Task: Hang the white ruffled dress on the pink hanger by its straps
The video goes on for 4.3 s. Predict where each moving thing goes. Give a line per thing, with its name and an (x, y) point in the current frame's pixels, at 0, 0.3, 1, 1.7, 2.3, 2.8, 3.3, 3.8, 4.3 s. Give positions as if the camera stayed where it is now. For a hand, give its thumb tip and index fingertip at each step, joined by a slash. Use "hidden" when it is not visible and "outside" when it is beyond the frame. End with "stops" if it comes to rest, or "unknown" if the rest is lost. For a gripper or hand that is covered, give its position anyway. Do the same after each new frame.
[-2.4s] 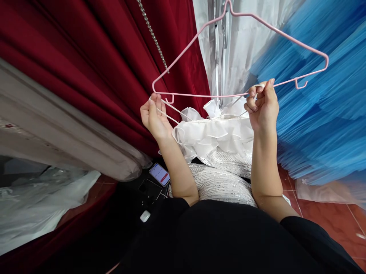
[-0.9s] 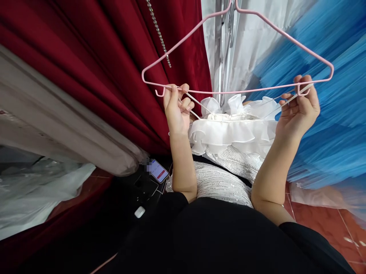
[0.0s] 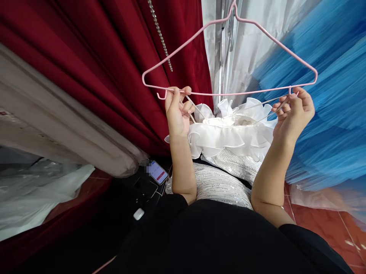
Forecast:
left hand: (177, 88)/(180, 93) (179, 89)/(182, 92) (180, 90)/(183, 94) (160, 95)/(156, 89) (159, 98)/(155, 95) (189, 87)/(205, 87) (191, 91)/(196, 99) (197, 95)/(195, 98) (189, 91)/(188, 95)
right hand: (293, 94)/(295, 90) (298, 99)/(312, 92) (269, 86)/(251, 91) (268, 85)/(251, 94) (268, 86)/(252, 93) (265, 86)/(252, 92) (301, 94)/(302, 92) (273, 101)/(271, 103) (315, 94)/(307, 90)

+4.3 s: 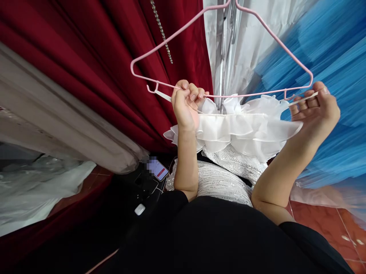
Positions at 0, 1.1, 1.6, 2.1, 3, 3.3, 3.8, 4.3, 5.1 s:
pink hanger: (227, 52) (225, 51) (228, 50) (231, 50) (245, 46) (244, 47) (248, 47) (255, 46) (246, 47)
white ruffled dress: (232, 142) (230, 142) (227, 142) (225, 142) (223, 146) stops
left hand: (188, 86)/(188, 90) (191, 86)/(188, 88) (194, 86)/(190, 88) (198, 85)/(193, 88) (183, 89)/(192, 95) (169, 92)/(171, 97) (164, 92)/(168, 96) (157, 93)/(164, 88) (167, 96)/(170, 91)
right hand: (320, 90)/(312, 86) (306, 95)/(298, 98) (280, 94)/(281, 94) (251, 94)/(259, 95) (278, 80)/(265, 87) (278, 81)/(259, 88) (281, 83)/(266, 88) (288, 80)/(267, 88) (276, 80)/(259, 87)

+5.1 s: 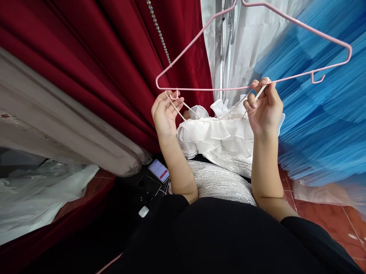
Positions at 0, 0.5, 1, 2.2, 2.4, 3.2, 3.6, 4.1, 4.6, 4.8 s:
pink hanger: (246, 46) (244, 46) (242, 46) (230, 50) (229, 50) (230, 50) (228, 51) (226, 50) (221, 49) (217, 46)
white ruffled dress: (223, 145) (223, 145) (223, 146) (229, 144) (233, 144) (230, 144) (227, 144) (223, 144) stops
left hand: (168, 98)/(170, 93) (174, 97)/(175, 95) (172, 93)/(178, 96) (171, 83)/(185, 87) (171, 82)/(183, 87) (173, 83)/(186, 88) (174, 83)/(185, 88) (170, 97)/(168, 86) (145, 92)/(148, 84) (145, 90)/(151, 85)
right hand: (278, 78)/(260, 85) (279, 75)/(259, 87) (276, 79)/(258, 88) (284, 91)/(285, 81) (297, 96)/(312, 82) unknown

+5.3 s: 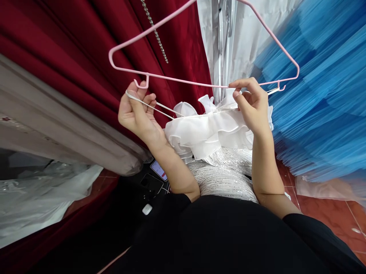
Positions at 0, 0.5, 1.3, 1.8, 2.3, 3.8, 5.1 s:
pink hanger: (212, 41) (212, 40) (224, 44) (226, 45) (222, 41) stops
white ruffled dress: (217, 144) (217, 142) (220, 143) (223, 143) (226, 142) stops
left hand: (129, 89)/(135, 82) (133, 78)/(141, 77) (165, 84)/(173, 81) (196, 82)/(211, 85) (193, 81)/(209, 84) (204, 82)/(207, 80) (208, 86)/(205, 88)
right hand: (233, 92)/(230, 87) (236, 91)/(233, 89) (235, 92)/(231, 88) (233, 93)/(230, 87) (255, 89)/(250, 82) (281, 86)/(273, 94) (286, 87)/(278, 92)

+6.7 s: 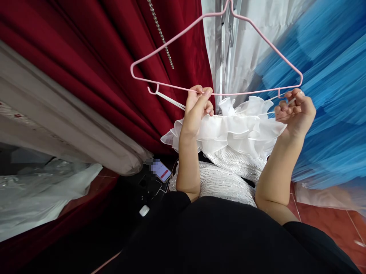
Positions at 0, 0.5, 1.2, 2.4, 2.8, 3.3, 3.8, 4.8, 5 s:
pink hanger: (222, 54) (232, 53) (239, 52) (242, 52) (243, 52) (245, 51) (247, 52) (244, 51) (244, 51)
white ruffled dress: (230, 142) (228, 145) (225, 147) stops
left hand: (210, 92)/(204, 94) (208, 91)/(205, 93) (209, 94)/(210, 91) (185, 92)/(193, 98) (179, 93)/(167, 88) (185, 94)/(179, 84) (189, 94)/(188, 91) (198, 96)/(195, 88) (182, 96)/(168, 87)
right hand: (297, 95)/(294, 92) (271, 103)/(266, 102) (275, 82)/(260, 90) (277, 83)/(258, 93) (276, 81)/(260, 91) (278, 82)/(259, 92) (276, 84)/(259, 91) (273, 82)/(262, 91) (275, 81)/(262, 91)

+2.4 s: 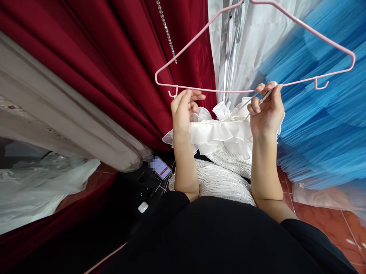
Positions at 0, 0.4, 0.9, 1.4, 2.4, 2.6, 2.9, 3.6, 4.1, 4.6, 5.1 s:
pink hanger: (250, 47) (251, 48) (254, 47) (255, 48) (253, 47) (253, 46) (255, 47) (253, 46) (254, 47) (251, 47) (236, 42)
left hand: (189, 88)/(197, 94) (183, 89)/(170, 83) (189, 91)/(182, 80) (192, 91)/(192, 87) (202, 93)/(199, 84) (185, 92)/(171, 83) (183, 100)/(168, 91) (170, 95)/(175, 99) (168, 92)/(171, 100) (173, 97)/(174, 97) (180, 81)/(194, 79)
right hand: (285, 81)/(264, 91) (284, 80)/(266, 89) (287, 80)/(265, 90) (284, 82)/(266, 89) (281, 80)/(269, 90) (283, 79)/(269, 90) (283, 79)/(270, 89) (290, 77)/(273, 89) (286, 79)/(269, 89) (281, 80)/(263, 88) (283, 80)/(263, 85)

